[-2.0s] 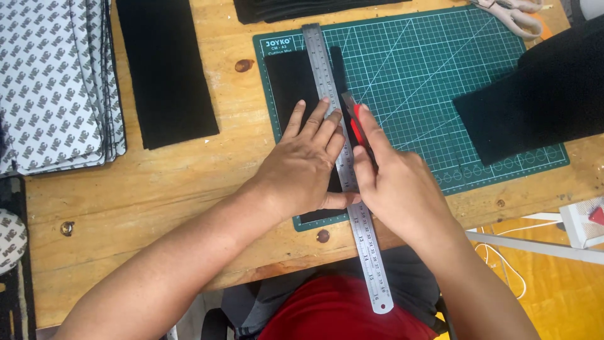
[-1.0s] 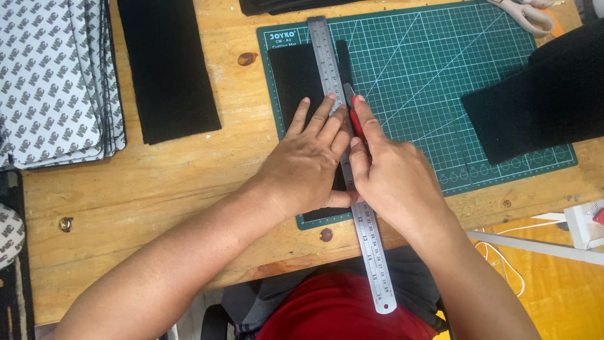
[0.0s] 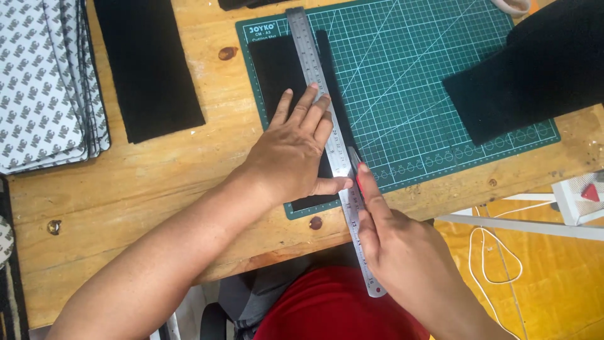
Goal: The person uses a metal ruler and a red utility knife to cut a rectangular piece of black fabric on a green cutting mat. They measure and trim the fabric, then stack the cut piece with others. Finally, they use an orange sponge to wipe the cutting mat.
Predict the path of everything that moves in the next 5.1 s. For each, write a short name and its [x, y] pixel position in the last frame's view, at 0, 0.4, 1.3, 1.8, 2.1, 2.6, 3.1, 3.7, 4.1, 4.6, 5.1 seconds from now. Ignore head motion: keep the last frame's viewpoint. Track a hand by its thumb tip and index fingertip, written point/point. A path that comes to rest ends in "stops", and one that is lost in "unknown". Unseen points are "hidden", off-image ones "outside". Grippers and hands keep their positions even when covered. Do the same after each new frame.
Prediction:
red utility knife: [361, 182] [356, 132] [338, 115] [347, 146] [353, 166] [376, 158] [344, 129] [345, 144] [351, 164] [363, 195] [346, 137]
right hand: [363, 222]/[364, 166] [356, 161]/[358, 108] [338, 142]/[338, 95] [350, 182]/[349, 131] [354, 204]/[354, 151] [374, 194]/[379, 137] [342, 155]/[348, 106] [347, 178]/[349, 127] [352, 201]/[355, 148] [365, 235]/[366, 177] [347, 164]/[350, 114]

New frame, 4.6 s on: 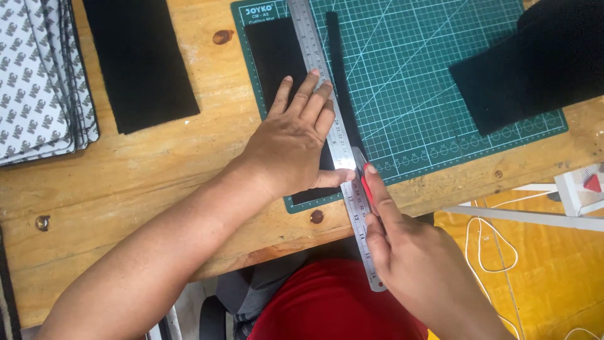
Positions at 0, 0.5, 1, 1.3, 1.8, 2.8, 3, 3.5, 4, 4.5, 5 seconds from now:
red utility knife: [367, 187] [350, 126] [348, 127] [349, 139] [362, 176] [394, 86] [397, 84] [357, 126] [349, 126] [348, 129] [355, 152]
thin black fabric strip: [343, 100] [343, 100] [343, 100] [343, 100] [343, 100] [354, 90] [352, 88] [344, 81] stops
right hand: [369, 229]/[370, 168] [350, 155]/[354, 101] [348, 155]/[350, 104] [352, 176]/[352, 123] [364, 221]/[364, 162] [368, 127]/[403, 67] [375, 126]/[406, 62] [358, 159]/[360, 108] [350, 155]/[354, 106] [349, 164]/[350, 113] [358, 193]/[358, 140]

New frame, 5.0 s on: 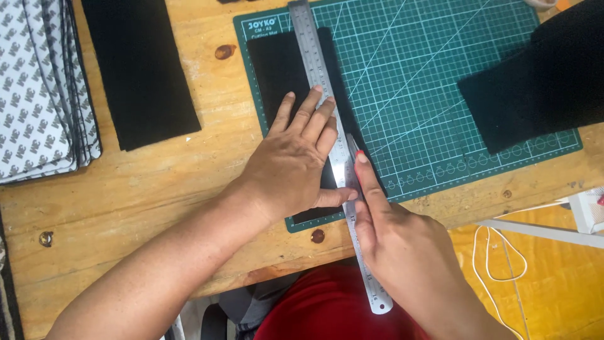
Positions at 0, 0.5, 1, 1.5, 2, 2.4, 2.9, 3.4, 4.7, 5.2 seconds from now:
red utility knife: [359, 170] [405, 115] [427, 82] [436, 92] [434, 116] stops
metal ruler: [340, 157] [340, 160] [338, 158] [335, 157] [332, 156] [348, 135] [376, 113] stops
rectangular black fabric piece: [294, 126] [294, 126] [294, 126] [294, 126] [294, 126] [304, 125] [310, 138] [316, 155] [343, 162] [343, 161]
thin black fabric strip: [345, 113] [369, 105] [452, 81] [439, 96] stops
left hand: [358, 196]/[335, 119] [356, 198]/[337, 117] [352, 199]/[330, 116] [348, 198]/[326, 112] [313, 121]/[309, 93] [312, 118]/[306, 88] [329, 139]/[312, 102] [328, 131]/[298, 67] [304, 83]/[315, 75] [301, 76]/[309, 65]
right hand: [361, 213]/[361, 159] [376, 154]/[414, 92] [411, 114]/[437, 59] [430, 116]/[435, 73] [355, 269]/[374, 194] [393, 221]/[393, 188] [423, 206]/[439, 171] [364, 238]/[373, 202] [379, 154]/[377, 111] [385, 153]/[374, 134]

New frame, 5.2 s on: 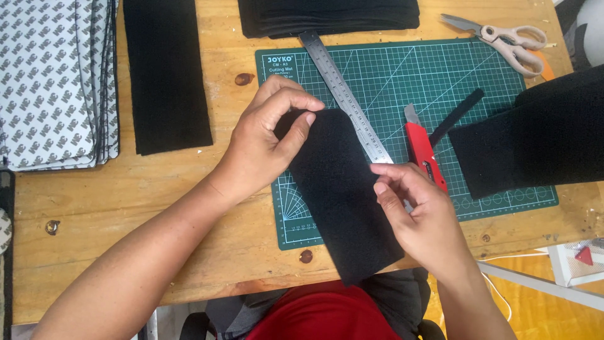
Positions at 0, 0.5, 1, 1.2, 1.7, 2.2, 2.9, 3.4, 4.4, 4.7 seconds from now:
metal ruler: [376, 153] [376, 153] [380, 160] [387, 166] [410, 178] [355, 192] [360, 187] [358, 183] stops
rectangular black fabric piece: [340, 192] [343, 194] [335, 180] [336, 180] [336, 174] [336, 174] [329, 173] stops
left hand: [311, 115]/[319, 107] [317, 120]/[327, 112] [335, 119]/[336, 103] [349, 178]/[346, 145] [347, 175]/[350, 141] [343, 171]/[348, 137] [363, 188]/[357, 136] [367, 185]/[359, 134] [366, 185]/[361, 131] [367, 184]/[363, 131]
right hand: [379, 189]/[370, 171] [420, 264]/[442, 234] [425, 264]/[442, 237] [425, 270]/[439, 243] [445, 291]/[440, 284] [381, 298]/[375, 284] [382, 297]/[375, 285] [374, 304]/[374, 291] [373, 306]/[373, 294] [370, 306]/[370, 295]

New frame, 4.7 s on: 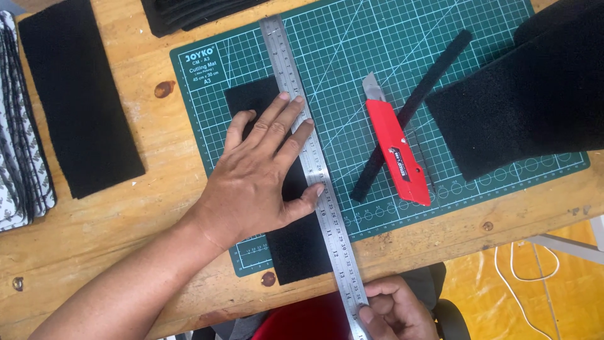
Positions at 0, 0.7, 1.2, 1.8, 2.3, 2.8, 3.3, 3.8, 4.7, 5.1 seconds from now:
metal ruler: [319, 181] [319, 181] [319, 181] [319, 179] [319, 179] [319, 179] [319, 179] [318, 178] [351, 163] [320, 171]
rectangular black fabric piece: [286, 177] [286, 177] [286, 177] [286, 177] [286, 177] [286, 177] [286, 177] [286, 177] [281, 148] [279, 148]
left hand: [322, 189]/[310, 123] [323, 186]/[308, 122] [323, 185]/[308, 121] [322, 185]/[309, 121] [323, 185]/[309, 119] [322, 186]/[308, 119] [321, 186]/[309, 119] [321, 185]/[309, 118] [300, 135]/[278, 101] [304, 140]/[290, 110]
right hand: [360, 311]/[361, 297] [362, 310]/[365, 295] [363, 310]/[365, 294] [363, 310]/[364, 297] [361, 310]/[362, 297] [361, 310]/[363, 298] [362, 310]/[362, 298] [361, 309]/[363, 299] [405, 304]/[402, 282] [363, 310]/[363, 273]

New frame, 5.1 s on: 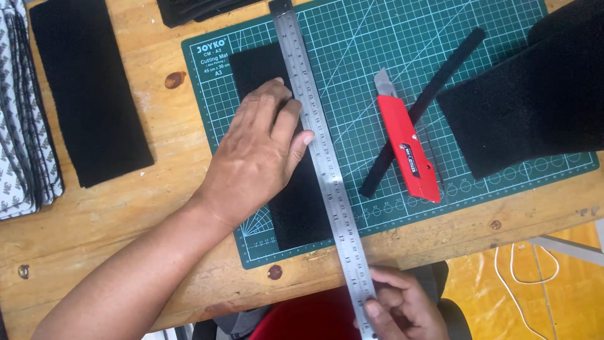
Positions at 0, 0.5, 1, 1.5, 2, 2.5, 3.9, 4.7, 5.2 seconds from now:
left hand: [314, 136]/[301, 105] [316, 141]/[313, 106] [314, 138]/[312, 106] [317, 136]/[313, 103] [317, 135]/[313, 103] [320, 148]/[313, 102] [325, 156]/[314, 102] stops
right hand: [367, 307]/[368, 270] [368, 303]/[367, 257] [369, 301]/[369, 256] [371, 301]/[369, 257] [371, 298]/[370, 254] stops

